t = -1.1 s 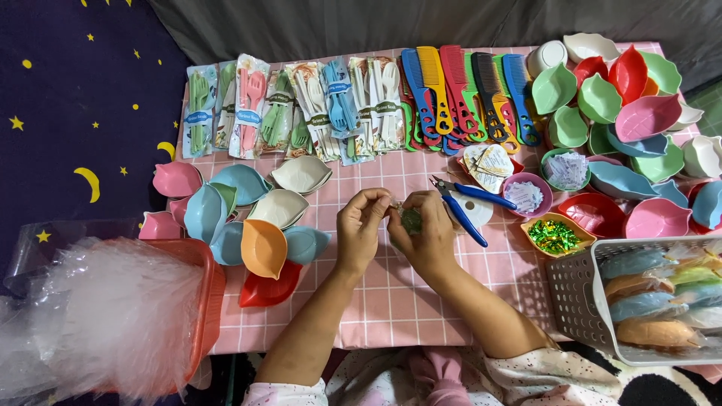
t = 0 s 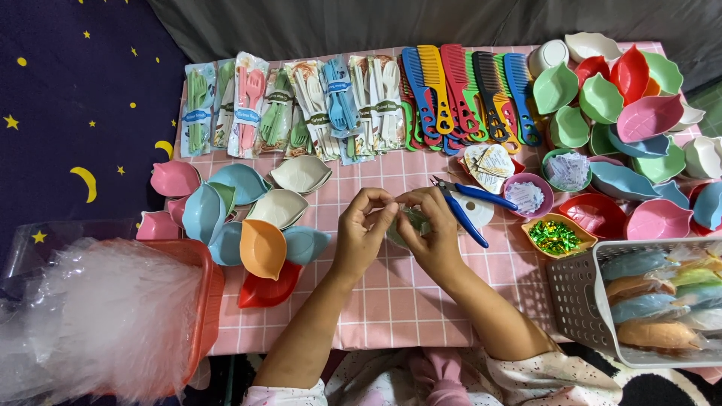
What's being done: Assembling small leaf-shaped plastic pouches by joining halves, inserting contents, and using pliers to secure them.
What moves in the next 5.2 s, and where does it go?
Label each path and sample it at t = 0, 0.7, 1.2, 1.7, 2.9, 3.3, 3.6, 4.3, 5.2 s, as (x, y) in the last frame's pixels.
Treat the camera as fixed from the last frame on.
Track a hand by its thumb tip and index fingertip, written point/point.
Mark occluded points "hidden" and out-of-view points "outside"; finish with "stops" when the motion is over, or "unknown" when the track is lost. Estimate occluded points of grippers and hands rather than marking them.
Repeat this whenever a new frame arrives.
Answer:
green leaf-shaped dish in a clear plastic pouch: (407, 226) (407, 232) (403, 242) (403, 240) (408, 222) (408, 220) (407, 220) (374, 211) (373, 207)
left hand: (393, 204)/(392, 198) (390, 205)/(394, 204) (397, 204)/(401, 201) (406, 209)/(402, 203) (394, 202)/(389, 204) (389, 200)/(391, 199) (388, 199)/(388, 200) (337, 178)/(336, 179) (327, 178)/(328, 182)
right hand: (398, 212)/(398, 203) (403, 213)/(409, 207) (398, 214)/(399, 210) (404, 208)/(403, 206) (400, 204)/(403, 209) (397, 206)/(403, 206) (395, 207)/(400, 207) (397, 212)/(398, 205) (375, 240)/(393, 188)

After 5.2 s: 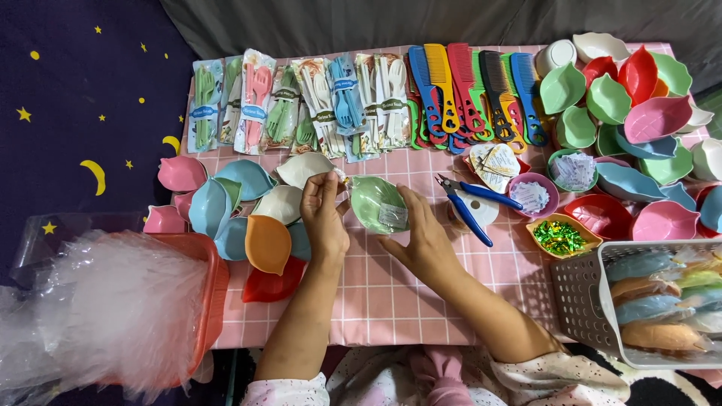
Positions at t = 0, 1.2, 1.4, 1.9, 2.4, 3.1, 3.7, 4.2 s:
green leaf-shaped dish in a clear plastic pouch: (378, 204) (415, 188) (434, 208) (447, 222) (559, 285) (655, 271) (621, 265) (623, 267)
left hand: (332, 175)/(333, 178) (409, 223)/(404, 177) (424, 240)/(428, 194) (419, 240)/(427, 207) (505, 286)/(521, 254) (613, 249)/(638, 247) (442, 218)/(458, 214) (408, 221)/(423, 218)
right hand: (379, 238)/(398, 185) (430, 203)/(448, 158) (449, 195)/(457, 170) (465, 224)/(477, 208) (592, 318)/(613, 292) (665, 287)/(699, 281) (605, 275)/(646, 275) (625, 281)/(649, 259)

